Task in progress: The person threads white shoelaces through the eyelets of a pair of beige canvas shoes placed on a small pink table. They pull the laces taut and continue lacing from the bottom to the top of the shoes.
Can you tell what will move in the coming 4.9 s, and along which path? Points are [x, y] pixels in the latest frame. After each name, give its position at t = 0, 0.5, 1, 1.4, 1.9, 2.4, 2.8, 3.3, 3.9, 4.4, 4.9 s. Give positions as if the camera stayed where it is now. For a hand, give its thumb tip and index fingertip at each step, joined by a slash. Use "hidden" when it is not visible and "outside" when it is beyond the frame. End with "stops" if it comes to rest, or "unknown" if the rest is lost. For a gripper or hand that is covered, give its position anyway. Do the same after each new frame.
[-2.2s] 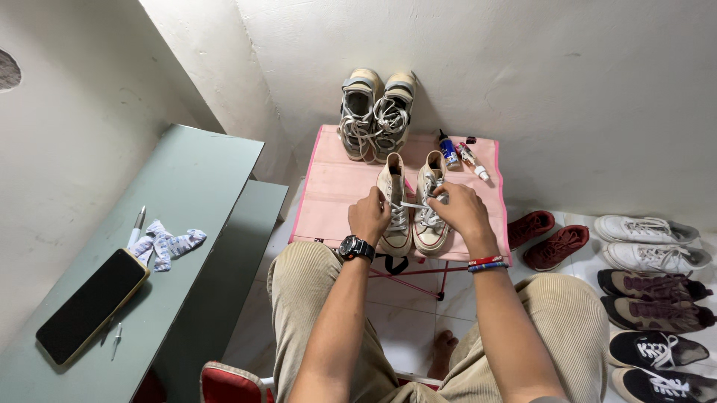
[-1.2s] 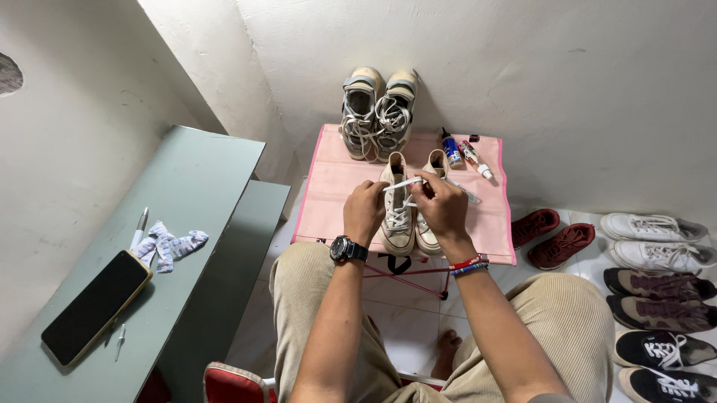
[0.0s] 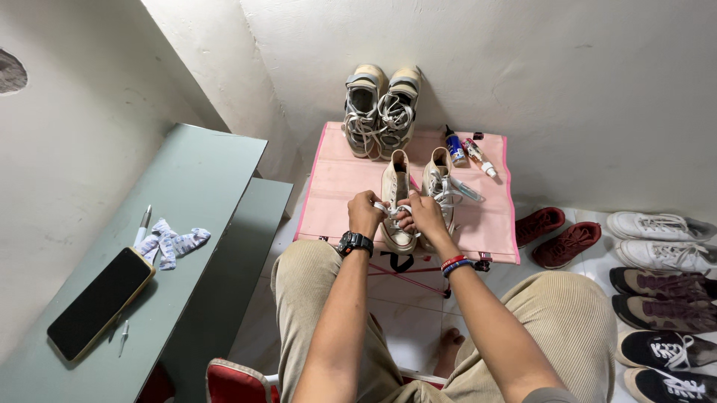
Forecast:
white shoelace: [394, 212] [394, 212] [393, 215] [395, 216] [403, 207] [407, 202] [409, 203] [410, 202] [410, 205] stops
left hand: [385, 204]/[381, 204] [386, 200]/[383, 202] [389, 199]/[387, 201] [393, 194]/[389, 199] [393, 201]/[389, 202] [389, 206]/[390, 202] [393, 207]/[388, 202] [395, 203]/[398, 201] [395, 204]/[393, 202] [393, 203]/[391, 203] [390, 210]/[392, 210]
right hand: [410, 193]/[396, 203] [400, 207]/[393, 199] [389, 202]/[390, 202] [397, 202]/[395, 202] [418, 185]/[417, 187] [482, 143]/[473, 145] [496, 151]/[484, 155] [478, 155]/[466, 159] [468, 156]/[459, 160] [452, 162]/[444, 166] [443, 169]/[436, 172]

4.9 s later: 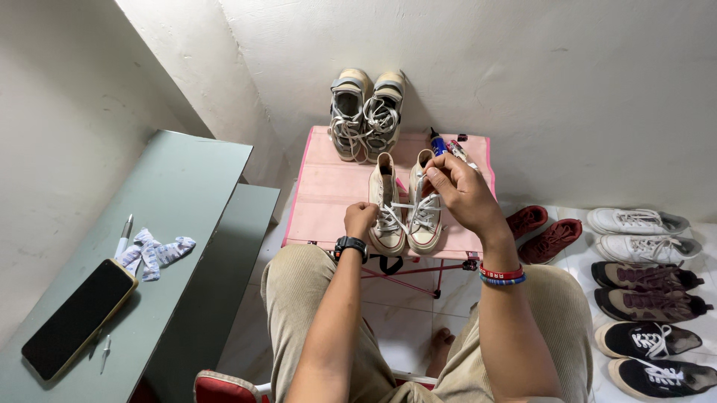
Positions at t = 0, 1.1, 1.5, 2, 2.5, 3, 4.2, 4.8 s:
white shoelace: [393, 210] [391, 207] [394, 207] [405, 210] [407, 206] [384, 207] [403, 202] [406, 201]
left hand: [378, 211]/[379, 212] [377, 207]/[367, 200] [382, 199]/[375, 193] [401, 198]/[401, 200] [408, 208]/[400, 207] [328, 163]/[335, 180] [403, 212]/[407, 199] [407, 217]/[411, 198]
right hand: [428, 169]/[421, 172] [438, 171]/[428, 178] [453, 171]/[441, 180] [465, 183]/[481, 168] [413, 214]/[416, 206] [409, 214]/[411, 204] [426, 198]/[428, 196] [508, 151]/[517, 138]

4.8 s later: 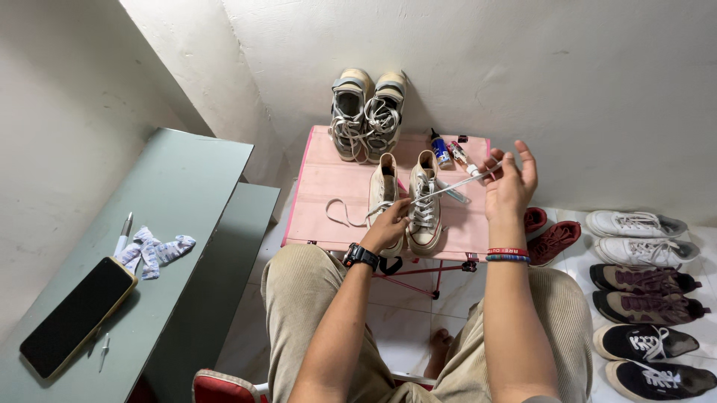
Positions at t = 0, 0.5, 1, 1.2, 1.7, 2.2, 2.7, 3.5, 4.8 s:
white shoelace: [408, 203] [402, 204] [404, 212] [402, 207] [402, 209] [401, 210] [398, 209] [391, 206] [391, 206]
left hand: [409, 218]/[412, 199] [391, 205]/[392, 194] [397, 202]/[394, 196] [394, 203]/[389, 203] [398, 205]/[395, 207] [395, 201]/[398, 196] [383, 192]/[383, 191] [383, 197]/[385, 205] [379, 188]/[385, 196]
right hand: [511, 154]/[520, 141] [547, 154]/[543, 147] [417, 194]/[415, 197] [408, 208]/[403, 200] [406, 201]/[404, 200] [406, 199]/[404, 197] [416, 198]/[407, 193] [402, 207]/[407, 198] [406, 213]/[400, 204]

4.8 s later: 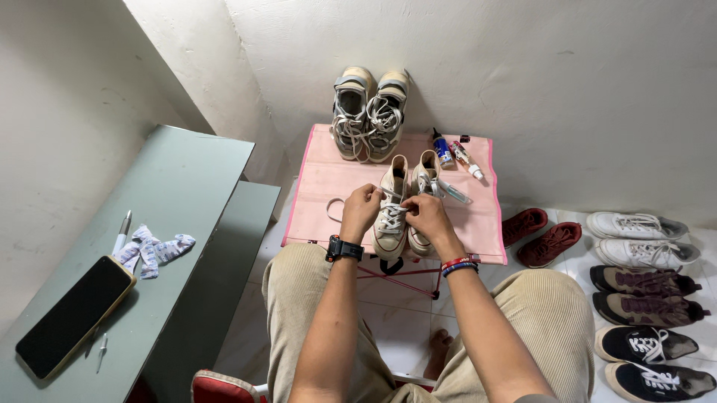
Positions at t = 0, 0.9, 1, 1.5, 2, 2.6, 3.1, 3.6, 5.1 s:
left hand: [380, 189]/[386, 197] [389, 196]/[390, 204] [388, 196]/[387, 206] [388, 191]/[385, 203] [391, 213]/[387, 210] [387, 202]/[389, 193] [349, 173]/[357, 164] [376, 184]/[384, 175] [386, 200]/[385, 201]
right hand: [407, 214]/[401, 206] [409, 197]/[407, 186] [405, 199]/[400, 184] [403, 209]/[411, 214] [434, 211]/[440, 217] [424, 201]/[424, 200] [412, 190]/[408, 185] [392, 206]/[378, 185] [399, 195]/[398, 201]

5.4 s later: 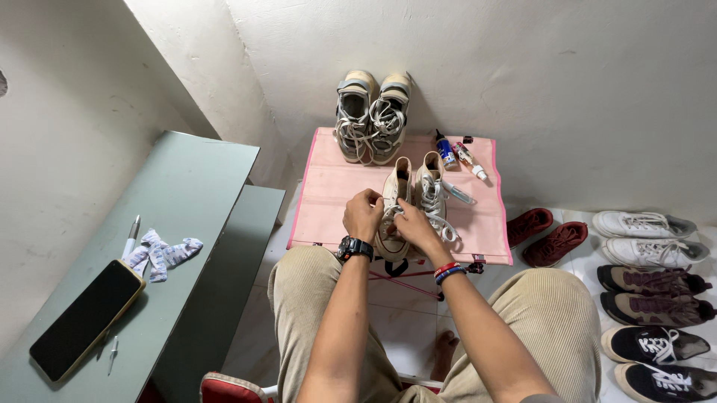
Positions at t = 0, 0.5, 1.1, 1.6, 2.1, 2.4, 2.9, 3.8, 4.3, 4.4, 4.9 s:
white shoelace: [391, 208] [392, 209] [392, 212] [394, 213] [403, 205] [404, 204] [404, 208] [410, 215] [399, 203] [398, 203] [404, 204]
left hand: [380, 200]/[380, 201] [381, 198]/[381, 197] [385, 201]/[387, 198] [392, 197]/[389, 197] [393, 198]/[390, 198] [394, 197]/[389, 198] [395, 198]/[397, 193] [411, 216]/[411, 210] [350, 173]/[366, 179] [341, 177]/[356, 179] [398, 194]/[399, 172]
right hand: [393, 219]/[394, 201] [399, 212]/[396, 197] [396, 202]/[394, 200] [398, 205]/[398, 207] [503, 155]/[496, 155] [502, 155]/[493, 159] [407, 211]/[415, 209] [411, 227]/[421, 237] [439, 225]/[445, 233] [446, 214]/[451, 224] [425, 195]/[426, 195]

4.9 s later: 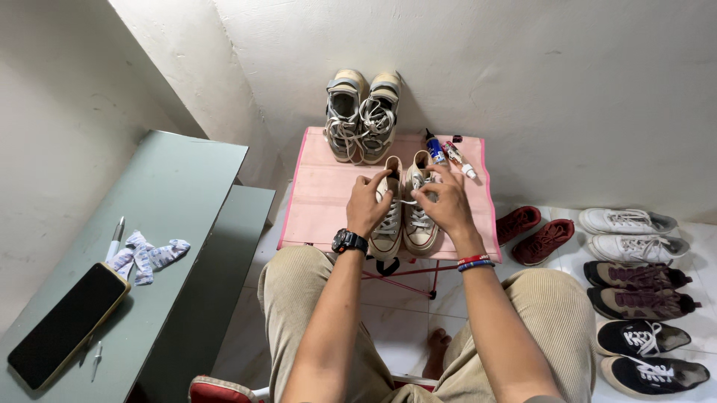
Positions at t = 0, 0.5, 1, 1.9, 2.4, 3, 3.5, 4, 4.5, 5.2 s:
left hand: [389, 193]/[390, 171] [390, 189]/[382, 178] [375, 186]/[378, 174] [380, 190]/[367, 178] [373, 189]/[375, 172] [402, 213]/[371, 172] [395, 215]/[371, 186] [398, 213]/[372, 190] [375, 204]/[376, 204] [374, 195]/[371, 189]
right hand: [415, 194]/[417, 194] [395, 184]/[402, 188] [412, 178]/[420, 187] [383, 180]/[382, 176] [386, 180]/[387, 179] [379, 180]/[380, 179] [377, 182]/[377, 180] [380, 171]/[380, 163] [387, 210]/[392, 208] [411, 195]/[412, 207]

